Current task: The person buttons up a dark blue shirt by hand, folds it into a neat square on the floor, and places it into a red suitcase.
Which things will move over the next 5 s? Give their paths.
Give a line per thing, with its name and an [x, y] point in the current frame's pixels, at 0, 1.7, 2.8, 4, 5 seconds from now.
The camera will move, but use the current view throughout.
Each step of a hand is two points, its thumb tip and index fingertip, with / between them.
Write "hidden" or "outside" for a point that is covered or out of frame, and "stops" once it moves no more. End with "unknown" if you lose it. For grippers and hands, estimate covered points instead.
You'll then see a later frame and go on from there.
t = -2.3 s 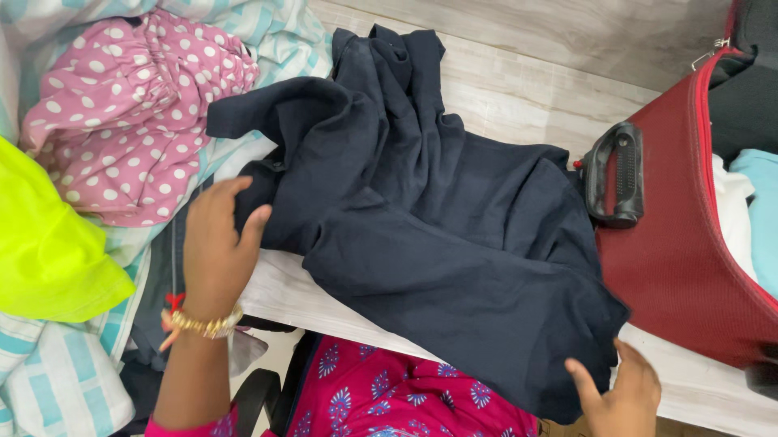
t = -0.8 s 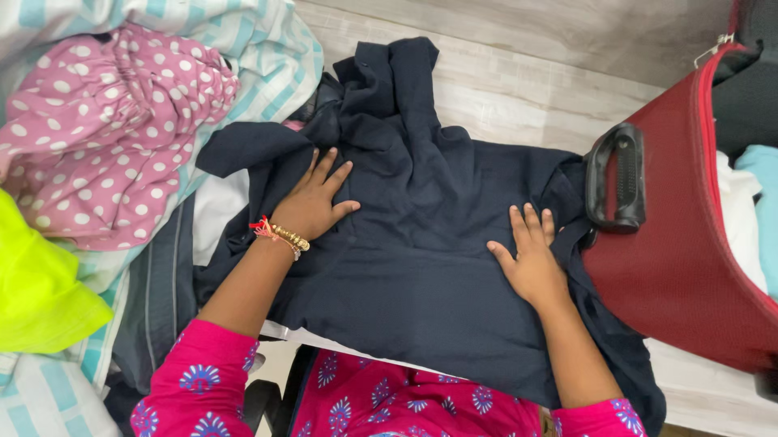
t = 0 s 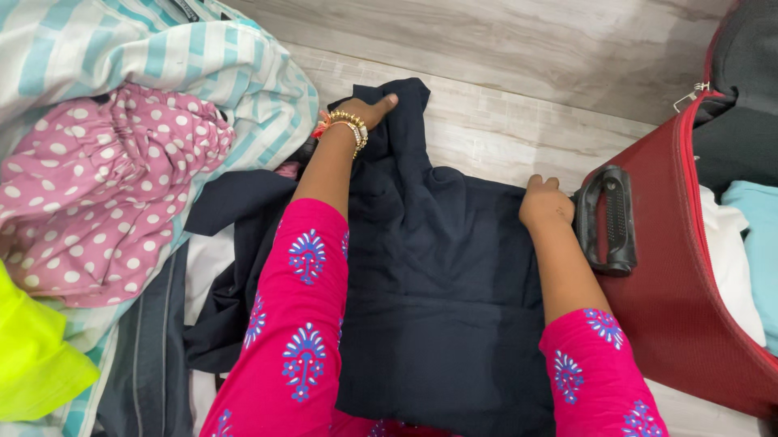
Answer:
dark blue button-up shirt: [425, 273] [427, 222] [420, 252] [360, 247] [384, 223]
left hand: [395, 101]/[359, 114] [196, 4]/outside [350, 175]/[320, 159] [247, 167]/[182, 93] outside
right hand: [533, 204]/[541, 182] [625, 114]/[628, 105] [376, 171]/[386, 161] [354, 138]/[354, 135] [563, 148]/[568, 140]

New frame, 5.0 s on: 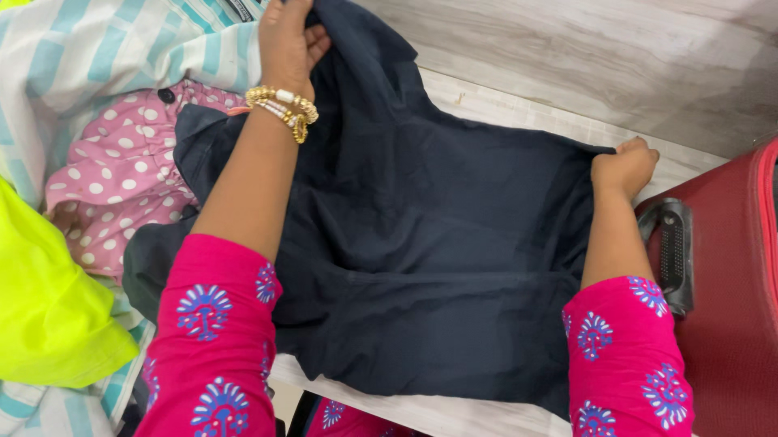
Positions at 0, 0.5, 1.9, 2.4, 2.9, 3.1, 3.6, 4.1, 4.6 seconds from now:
dark blue button-up shirt: [419, 231] [406, 253] [390, 299] [391, 284] [405, 284] [411, 284] [411, 288] [410, 292] [404, 295]
left hand: outside [269, 121]/[288, 140] [418, 270]/[412, 227] [378, 253]/[359, 202] [387, 314]/[382, 302] [386, 345]/[374, 334] [358, 306]/[361, 286] [411, 345]/[404, 293] [361, 275]/[363, 270]
right hand: [613, 163]/[619, 155] [583, 207]/[587, 198] [528, 244]/[542, 221] [496, 249]/[524, 222] [554, 335]/[573, 298] [514, 333]/[504, 289] [586, 340]/[572, 315] [514, 333]/[529, 298] [555, 296]/[548, 287]

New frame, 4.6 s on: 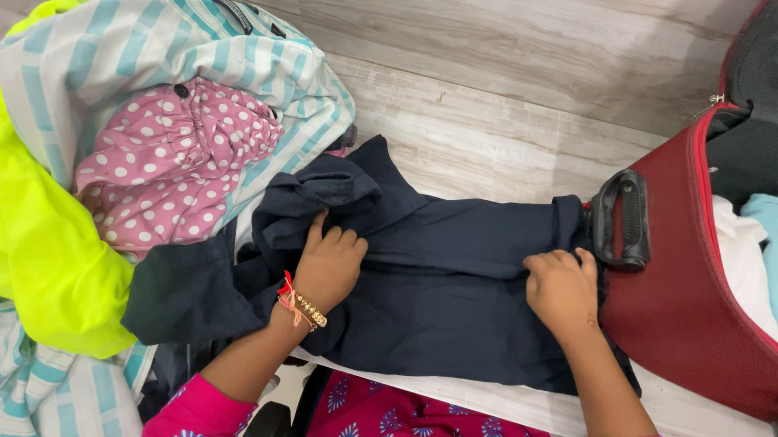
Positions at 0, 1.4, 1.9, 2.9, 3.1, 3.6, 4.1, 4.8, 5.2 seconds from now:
dark blue button-up shirt: [395, 273] [376, 263] [372, 270] [379, 266] stops
left hand: [354, 255]/[356, 250] [346, 256]/[343, 263] [206, 215]/[199, 184] [209, 191]/[220, 182] [230, 192]/[227, 178] [222, 171]/[211, 178] [243, 163]/[211, 152] [235, 204]/[208, 138] [200, 290]/[202, 246]
right hand: [535, 269]/[529, 261] [297, 94]/[300, 82] [342, 200]/[303, 164] [474, 252]/[470, 206] [450, 273]/[440, 218] [455, 270]/[441, 225] [417, 241]/[423, 209] [418, 236]/[427, 206] [346, 297]/[341, 276]

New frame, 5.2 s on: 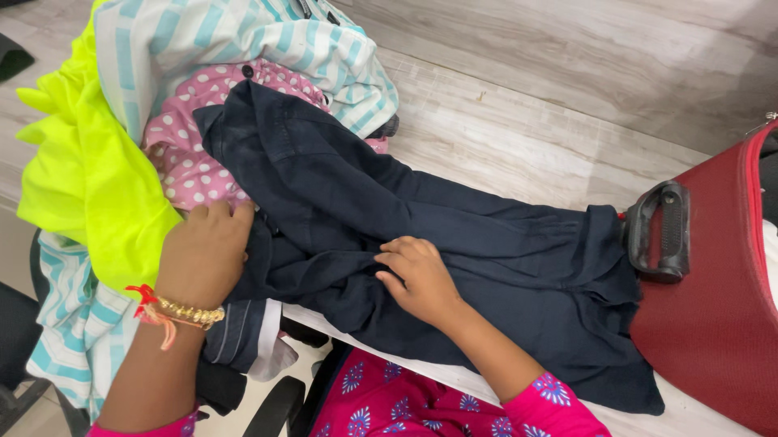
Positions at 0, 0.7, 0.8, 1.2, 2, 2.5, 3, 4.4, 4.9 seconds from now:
dark blue button-up shirt: [419, 249] [412, 261] [409, 262] [417, 256] [424, 258] [420, 262] [415, 261] [406, 256] [405, 257]
left hand: [244, 250]/[250, 209] [327, 249]/[262, 149] [329, 255]/[267, 156] [294, 203]/[283, 181] [353, 313]/[359, 270] [282, 361]/[293, 341] [297, 406]/[289, 387] [189, 308]/[169, 308] [246, 318]/[249, 294]
right hand: [378, 276]/[375, 255] [358, 174]/[357, 149] [381, 150]/[385, 125] [436, 183]/[440, 166] [496, 270]/[505, 242] [517, 277]/[513, 255] [483, 306]/[485, 282] [355, 269]/[349, 264] [367, 225]/[369, 214]

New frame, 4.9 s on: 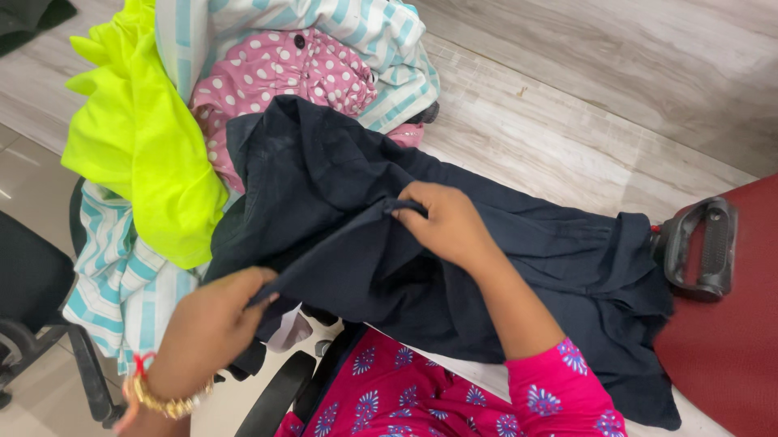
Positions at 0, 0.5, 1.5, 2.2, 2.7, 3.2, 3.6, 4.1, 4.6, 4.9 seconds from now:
dark blue button-up shirt: [432, 255] [424, 258] [430, 259] [426, 254] [427, 253] [421, 247] [419, 248] [446, 260] [393, 249] [396, 247]
left hand: [268, 300]/[273, 276] [271, 257]/[267, 221] [357, 294]/[362, 225] [320, 243]/[310, 237] [283, 226]/[213, 189] [521, 305]/[520, 246] [535, 299]/[532, 248] [564, 274]/[559, 233] [438, 246]/[471, 252] [434, 249]/[475, 239]
right hand: [396, 218]/[399, 208] [421, 266]/[434, 205] [469, 211]/[475, 176] [484, 344]/[489, 315] [408, 296]/[424, 245] [589, 333]/[639, 350] [577, 286]/[606, 297] [611, 283]/[608, 271] [428, 297]/[440, 252] [430, 278]/[452, 223]

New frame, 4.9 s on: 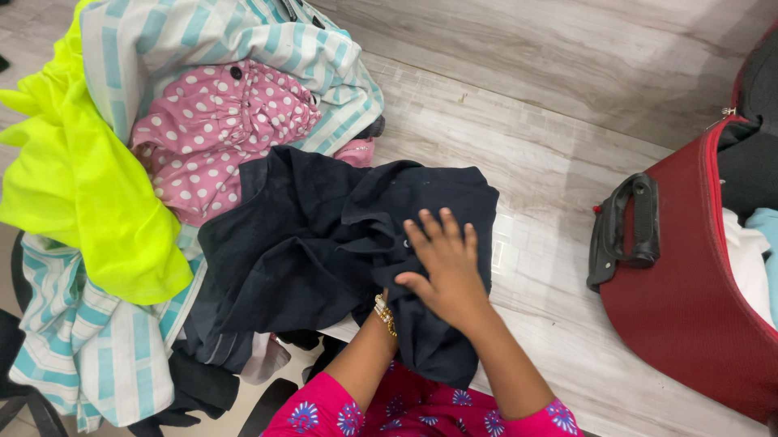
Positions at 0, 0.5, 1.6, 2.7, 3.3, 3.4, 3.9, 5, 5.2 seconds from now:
dark blue button-up shirt: [362, 252] [364, 251] [414, 267] [416, 259] [443, 275] [443, 273] [460, 281] [466, 276] [469, 278]
left hand: [400, 251]/[438, 236] [398, 261]/[431, 248] [445, 255]/[416, 219] [391, 255]/[429, 242] [337, 231]/[378, 240] [321, 202]/[368, 218] [454, 220]/[435, 199] [463, 214]/[438, 190] [412, 212]/[368, 200]
right hand: [397, 277]/[411, 222] [383, 250]/[398, 208] [526, 268]/[514, 253] [393, 258]/[413, 220] [418, 288]/[453, 248] [419, 293]/[454, 252] [485, 363]/[497, 334] [553, 303]/[593, 280] [538, 258]/[569, 246]

